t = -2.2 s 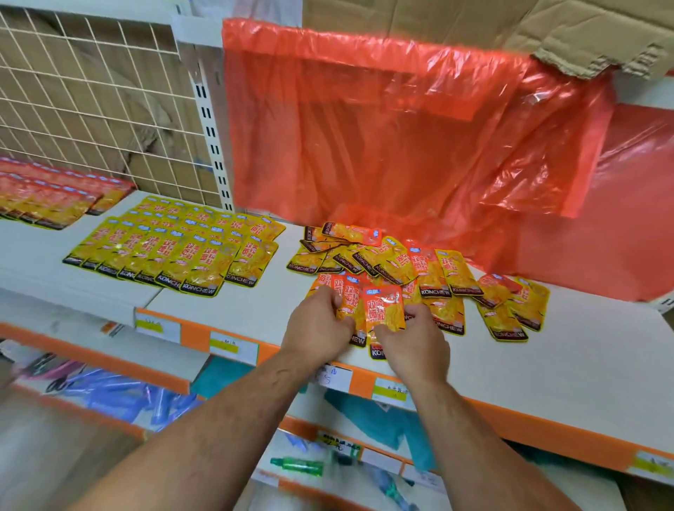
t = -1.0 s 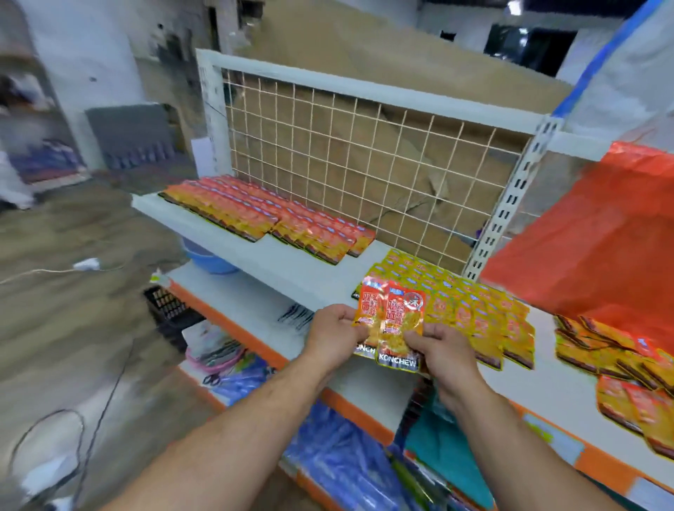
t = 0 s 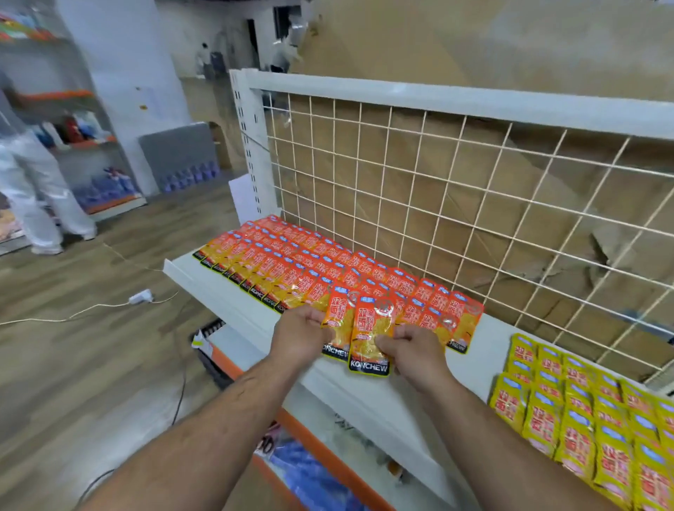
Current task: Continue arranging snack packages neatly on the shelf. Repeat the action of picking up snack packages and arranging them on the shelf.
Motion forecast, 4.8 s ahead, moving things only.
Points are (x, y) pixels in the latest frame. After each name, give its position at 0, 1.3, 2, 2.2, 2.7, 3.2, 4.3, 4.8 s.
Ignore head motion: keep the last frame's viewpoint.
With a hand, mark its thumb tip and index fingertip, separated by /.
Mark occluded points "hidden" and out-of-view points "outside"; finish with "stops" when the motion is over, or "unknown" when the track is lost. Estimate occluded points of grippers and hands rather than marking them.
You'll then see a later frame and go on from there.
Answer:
red and gold snack packet: (338, 321) (315, 299) (316, 293) (329, 290) (317, 307) hidden hidden hidden
red and gold snack packet: (372, 334) (363, 327) (363, 327) (369, 328) (360, 319) stops
left hand: (335, 330)/(326, 322) (321, 297)/(319, 285) (320, 306)/(326, 292) (336, 320)/(349, 302) (452, 445)/(477, 399) outside outside outside
right hand: (372, 339)/(394, 352) (350, 322)/(355, 326) (355, 309)/(368, 318) (356, 321)/(374, 327) (463, 464)/(511, 431) outside outside outside

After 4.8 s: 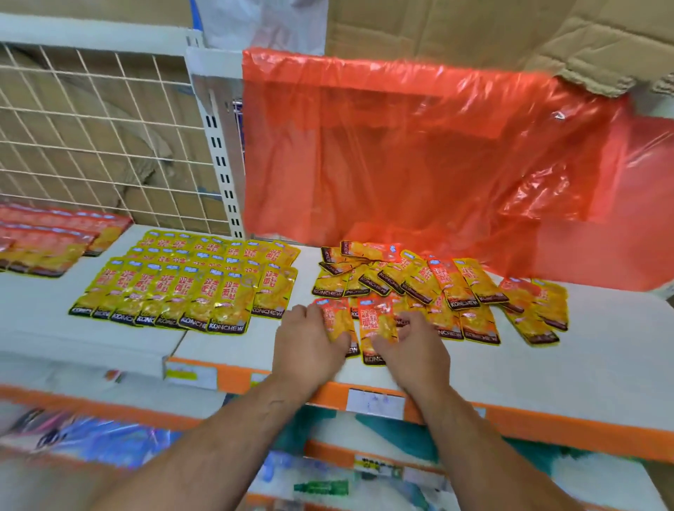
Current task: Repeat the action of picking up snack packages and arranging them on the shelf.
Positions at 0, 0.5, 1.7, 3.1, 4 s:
red and gold snack packet: (338, 322) (341, 326) (352, 331) outside outside
red and gold snack packet: (375, 330) (378, 330) (378, 332) (30, 342) (21, 265)
left hand: (347, 333)/(321, 315) (350, 337)/(327, 317) (362, 337)/(339, 318) outside outside
right hand: (370, 332)/(398, 314) (373, 334)/(399, 323) (374, 336)/(392, 339) (35, 351)/(37, 356) (23, 267)/(26, 263)

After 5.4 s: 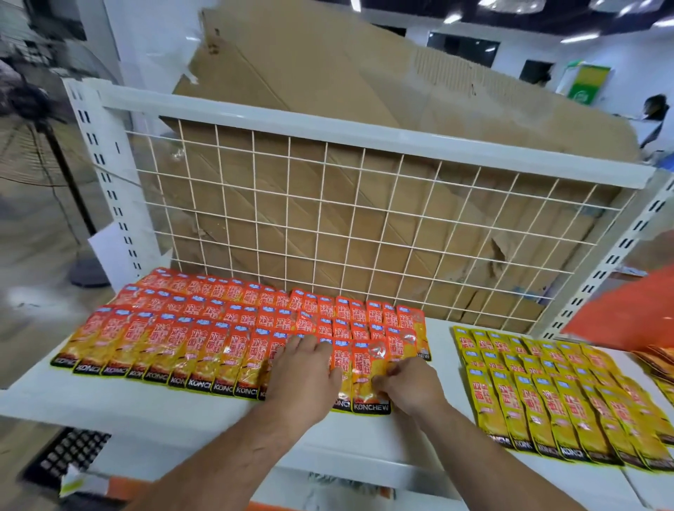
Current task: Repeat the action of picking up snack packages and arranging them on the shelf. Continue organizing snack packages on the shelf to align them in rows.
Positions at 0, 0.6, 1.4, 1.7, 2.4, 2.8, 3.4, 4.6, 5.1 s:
red and gold snack packet: (341, 372) (337, 359) (385, 404) hidden hidden hidden hidden hidden hidden
left hand: (342, 360)/(332, 340) (355, 373)/(352, 346) outside/(662, 497) outside outside outside outside outside outside
right hand: (375, 382)/(387, 393) (378, 375)/(394, 383) outside outside outside outside outside outside outside

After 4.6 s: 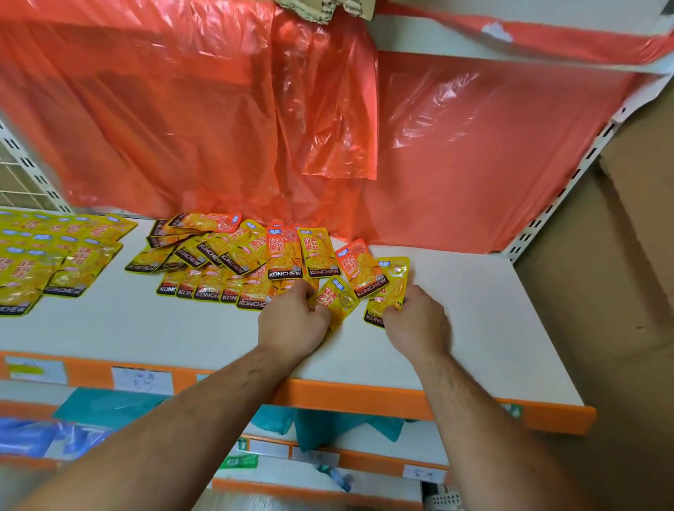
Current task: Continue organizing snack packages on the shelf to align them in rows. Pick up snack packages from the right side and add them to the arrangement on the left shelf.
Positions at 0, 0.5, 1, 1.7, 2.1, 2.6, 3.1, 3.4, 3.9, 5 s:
yellow snack packet: (336, 299) (259, 331) (23, 390) (21, 286) (32, 285) (27, 285) (18, 285) (13, 286) (22, 286) (22, 286)
yellow snack packet: (388, 290) (314, 329) (70, 385) (82, 282) (84, 279) (69, 286) (61, 286) (65, 289) stops
left hand: (319, 302)/(314, 292) (246, 342)/(240, 334) outside (7, 290)/outside (8, 290)/outside (10, 279)/(2, 273) outside outside (13, 288)/(30, 269) (288, 283)/(287, 255)
right hand: (394, 309)/(399, 304) (306, 350)/(309, 354) (52, 417)/(43, 435) (74, 289)/(88, 287) (82, 290)/(91, 283) (70, 295)/(75, 289) (71, 296)/(64, 294) (74, 293)/(70, 291) (59, 287)/(93, 280) (345, 285)/(362, 272)

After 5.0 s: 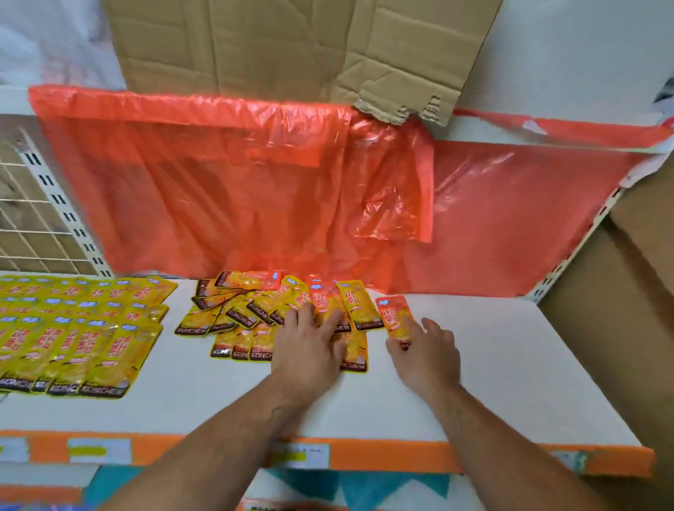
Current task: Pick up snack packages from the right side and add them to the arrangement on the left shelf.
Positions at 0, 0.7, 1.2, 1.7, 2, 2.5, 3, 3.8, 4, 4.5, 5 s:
red and gold snack packet: hidden (319, 336) (314, 339) (235, 362) (61, 415) outside outside outside outside outside outside
red and gold snack packet: (396, 318) (393, 341) (390, 344) (309, 341) (137, 391) outside outside outside outside outside outside
left hand: (344, 339)/(338, 311) (331, 356)/(299, 341) (305, 354)/(309, 353) (229, 383)/(222, 386) (58, 448)/(51, 444) outside outside outside outside outside outside
right hand: (394, 337)/(405, 322) (390, 344)/(408, 329) (387, 345)/(403, 342) (311, 353)/(307, 336) (146, 404)/(139, 397) outside outside outside outside outside outside

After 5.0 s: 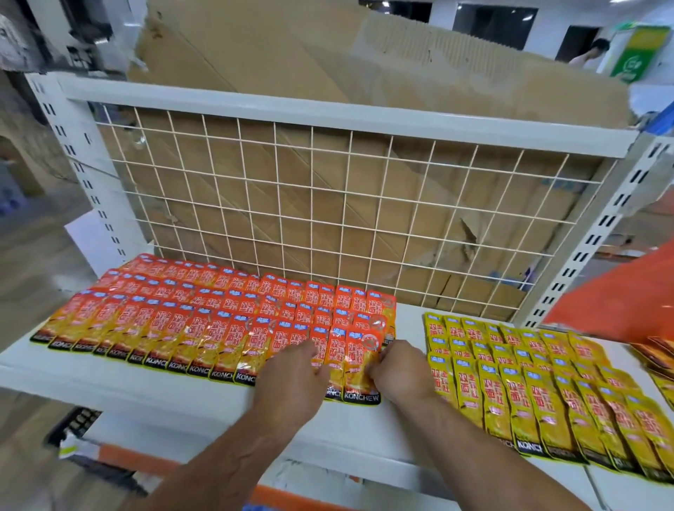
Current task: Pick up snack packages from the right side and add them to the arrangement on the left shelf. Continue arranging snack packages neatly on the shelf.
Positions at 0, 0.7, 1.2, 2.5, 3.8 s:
left hand: (329, 355)/(318, 344) (436, 425)/(428, 395) outside/(647, 494) outside outside
right hand: (374, 366)/(380, 370) (451, 439)/(466, 411) outside outside outside

